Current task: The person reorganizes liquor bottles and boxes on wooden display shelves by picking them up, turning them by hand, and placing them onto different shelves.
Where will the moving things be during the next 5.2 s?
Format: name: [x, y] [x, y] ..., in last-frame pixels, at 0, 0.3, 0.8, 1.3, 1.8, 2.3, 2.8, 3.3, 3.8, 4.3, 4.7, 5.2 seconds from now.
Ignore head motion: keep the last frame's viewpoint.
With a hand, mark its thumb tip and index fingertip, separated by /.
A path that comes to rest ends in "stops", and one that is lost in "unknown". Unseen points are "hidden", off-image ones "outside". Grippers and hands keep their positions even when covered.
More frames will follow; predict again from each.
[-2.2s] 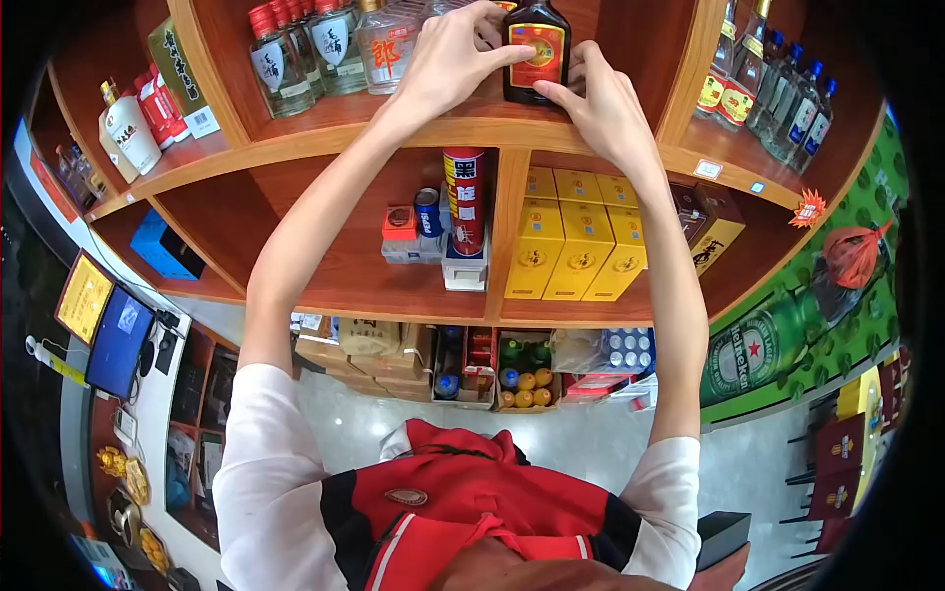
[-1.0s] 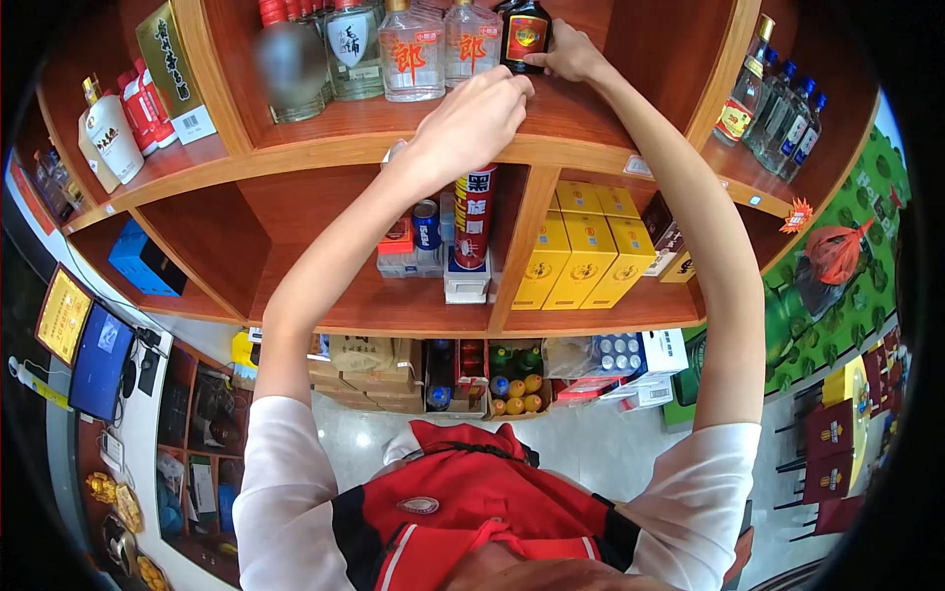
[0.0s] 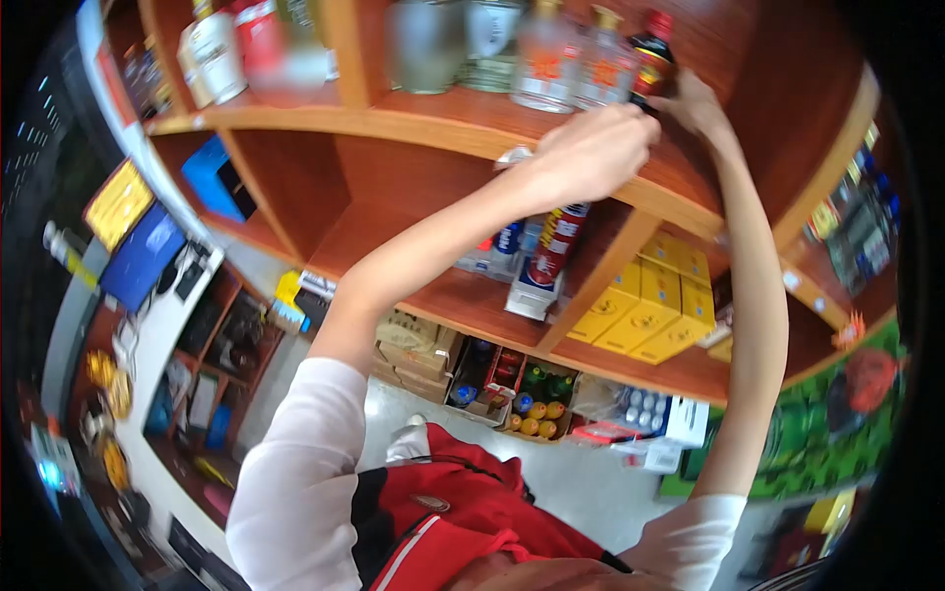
blue liquor box: [226, 186] [226, 186] [226, 186] [226, 186] [226, 186] [226, 186] [222, 176] [206, 205] [245, 280] [292, 277] [318, 266] [325, 216]
left hand: [641, 145]/[643, 143] [629, 150]/[632, 146] [447, 166]/[452, 143] [229, 217]/[231, 212] [235, 211]/[237, 206] [238, 203]/[238, 195] [216, 180]/[202, 169] [184, 230]/[199, 230] [220, 282]/[240, 290] [266, 276]/[286, 298] [314, 298]/[326, 318] [321, 275]/[347, 289]
right hand: [648, 99]/[673, 80] [673, 99]/[681, 99] [646, 158]/[663, 158] [349, 258]/[347, 247] [303, 238]/[303, 236] [256, 245]/[258, 241] [213, 199]/[216, 173] [198, 220]/[193, 181] [221, 278]/[267, 243] [283, 251]/[331, 244] [303, 236]/[349, 225] [322, 225]/[360, 189]

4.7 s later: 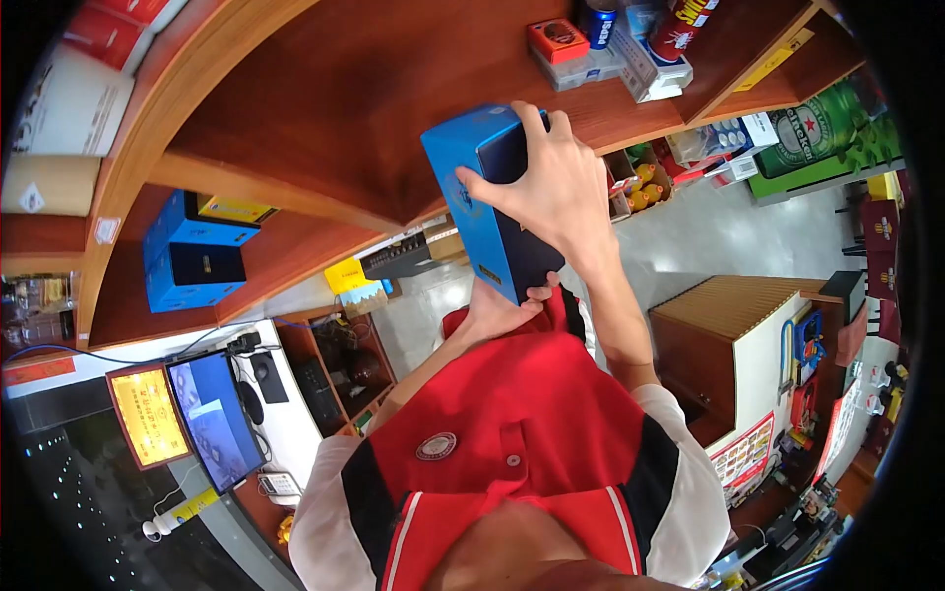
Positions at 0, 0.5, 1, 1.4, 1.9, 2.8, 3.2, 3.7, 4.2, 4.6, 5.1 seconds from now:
blue liquor box: [496, 199] [449, 130] [372, 110] [362, 105] [350, 101] stops
blue liquor box: [201, 273] [201, 273] [201, 273] [201, 273] [201, 273] [199, 297] [250, 326] [279, 324] [475, 234] [468, 166] [483, 114]
left hand: [494, 244]/[544, 248] [458, 215]/[497, 200] [408, 161]/[413, 158] [396, 126]/[401, 126] [323, 263]/[346, 249] [183, 311]/[167, 327] [198, 365]/[205, 354] [198, 433]/[198, 358] [352, 330]/[345, 286] [479, 204]/[410, 162] [490, 164]/[422, 108]
right hand: [472, 175]/[527, 107] [457, 144]/[463, 60] [388, 125]/[386, 44] [367, 97]/[364, 54] [390, 107]/[409, 74] [370, 317]/[373, 313] [289, 372]/[246, 334] [351, 352]/[359, 283] [528, 291]/[488, 268] [519, 240]/[520, 194] [494, 179]/[508, 148]

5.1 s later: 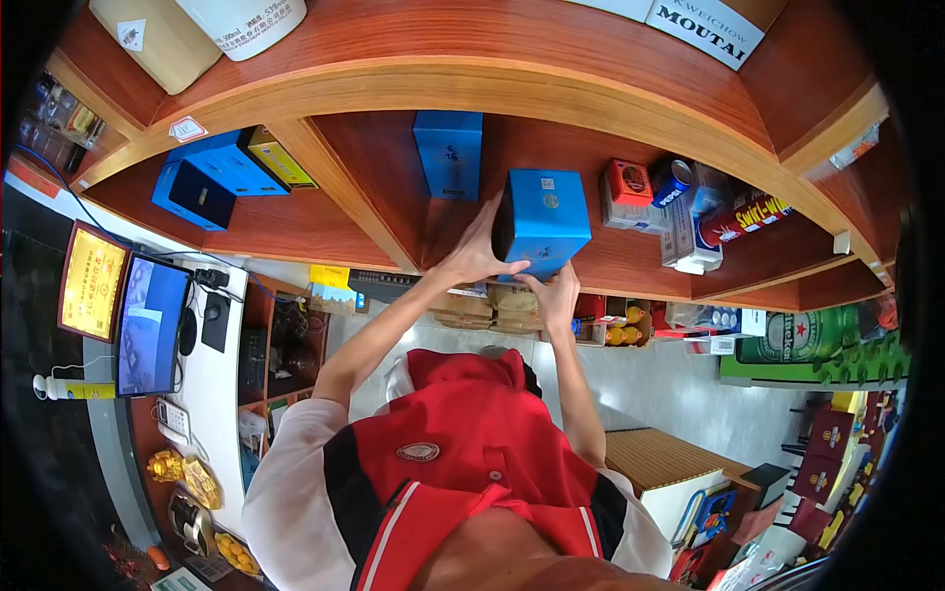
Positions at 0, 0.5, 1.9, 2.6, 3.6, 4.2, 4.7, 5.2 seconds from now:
blue liquor box: [542, 222] [514, 163] hidden hidden [513, 149] stops
blue liquor box: [193, 197] [193, 197] [218, 221] [286, 309] [509, 259] [457, 235] [447, 183] [434, 206]
left hand: [526, 267]/[498, 187] [424, 305]/[414, 289] [179, 216]/[173, 216] [184, 320]/[224, 272] [495, 298]/[464, 212] [433, 314]/[409, 283] [272, 257]/[263, 251] [243, 153]/[211, 147]
right hand: [518, 275]/[543, 256] [497, 194]/[523, 178] [359, 325]/[366, 313] [356, 372]/[385, 319] [494, 330]/[515, 289] [459, 286]/[496, 245] [439, 239]/[477, 209] [450, 298]/[491, 283]

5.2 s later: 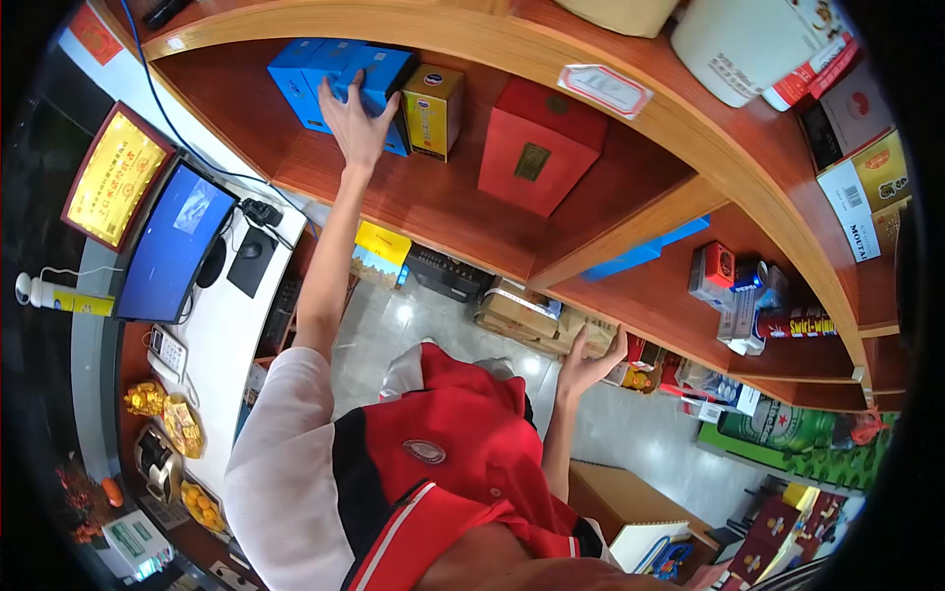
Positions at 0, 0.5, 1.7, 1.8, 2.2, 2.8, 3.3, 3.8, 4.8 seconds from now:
blue liquor box: [378, 98] [333, 159] [631, 388] [644, 381] [666, 325] [649, 273] [662, 253] [673, 263] [673, 263]
blue liquor box: [331, 72] [331, 72] [331, 72] [331, 72] [331, 72] [331, 72] [331, 72] [344, 92] [383, 255]
left hand: [398, 95]/[360, 72] [315, 164]/[281, 154] [562, 429]/[579, 348] [594, 454]/[602, 351] [642, 362]/[636, 283] [591, 357]/[593, 330] [402, 179]/[386, 168] [355, 82]/[314, 64] [257, 229]/[301, 199]
right hand: [582, 328]/[622, 325] [474, 329]/[483, 319] [586, 412]/[576, 389] [612, 432]/[594, 394] [621, 368]/[647, 348] [611, 311]/[639, 296] [612, 288]/[644, 275] [581, 367]/[604, 364] [412, 337]/[460, 283]

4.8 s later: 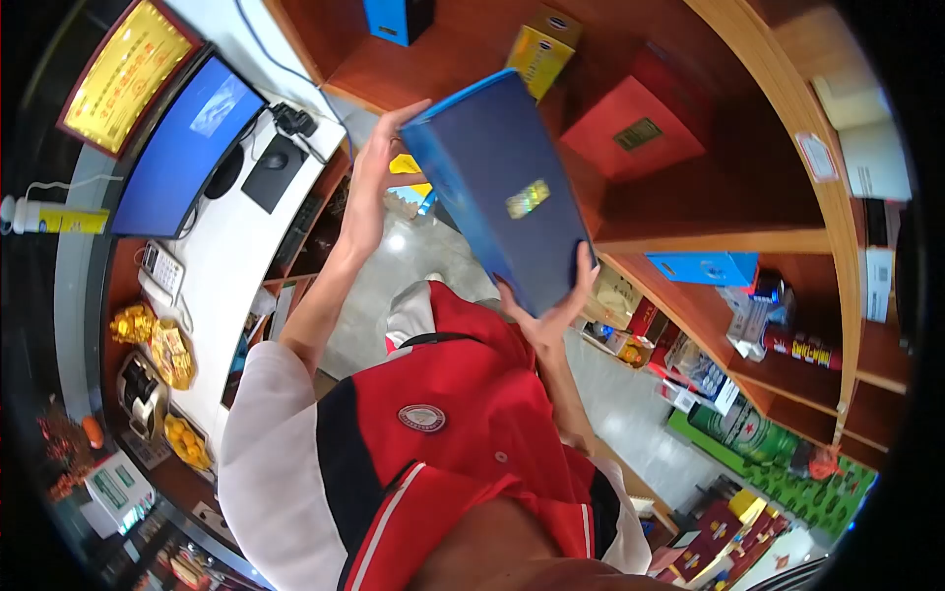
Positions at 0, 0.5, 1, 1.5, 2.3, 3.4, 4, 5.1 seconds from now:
blue liquor box: [499, 192] [655, 350] [704, 350] [740, 326] [743, 257] hidden hidden [770, 252]
blue liquor box: [397, 18] [397, 18] [397, 18] [397, 18] [397, 18] [413, 8] [489, 196] [717, 347]
left hand: [382, 130]/[422, 106] [611, 232]/[615, 216] [702, 376]/[719, 299] [710, 344]/[739, 290] [562, 248]/[559, 249] outside [445, 140]/[431, 128] [703, 374]/[728, 311]
right hand: [507, 286]/[586, 242] [621, 381]/[602, 352] [653, 393]/[655, 370] [691, 343]/[714, 333] [708, 254]/[729, 254] [590, 316]/[595, 313] [491, 283]/[561, 249] [662, 377]/[677, 359]

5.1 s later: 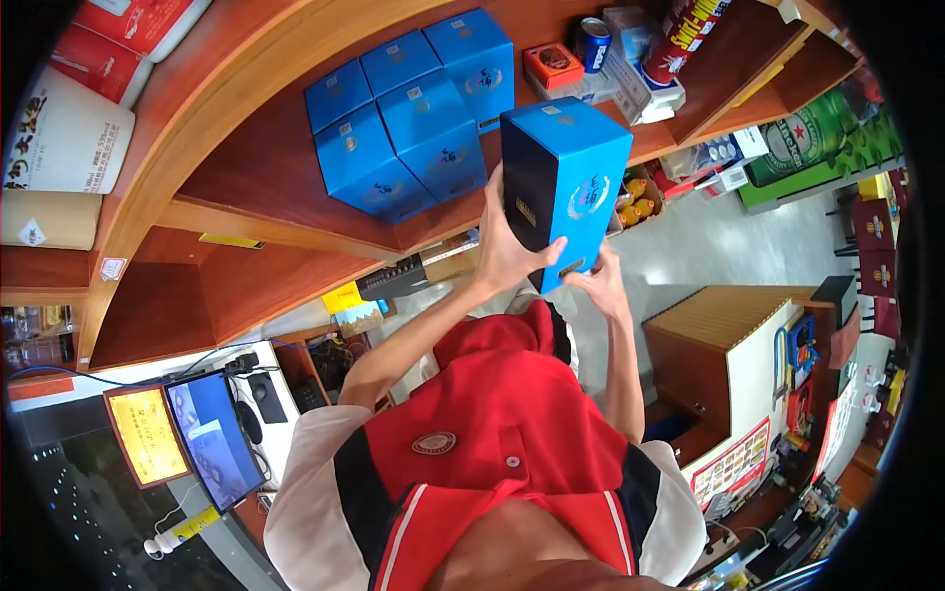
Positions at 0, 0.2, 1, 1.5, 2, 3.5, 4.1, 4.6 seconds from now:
blue liquor box: [563, 189] [560, 153] [508, 104] stops
yellow-gold liquor box: [232, 241] [232, 241] [232, 241] [232, 241] [227, 227] [435, 246] [522, 150] [469, 91]
left hand: [563, 243]/[501, 161] [559, 209]/[502, 139] [426, 280]/[419, 269] [228, 239]/[205, 242] [232, 221]/[194, 227] [325, 416]/[274, 311] [531, 230]/[400, 141] [452, 152]/[340, 66]
right hand: [558, 278]/[568, 234] [558, 234]/[569, 198] [507, 166]/[525, 138] [508, 180]/[550, 139] [478, 284]/[493, 262] [464, 350]/[468, 257] [531, 276]/[547, 188] [477, 178]/[494, 85]

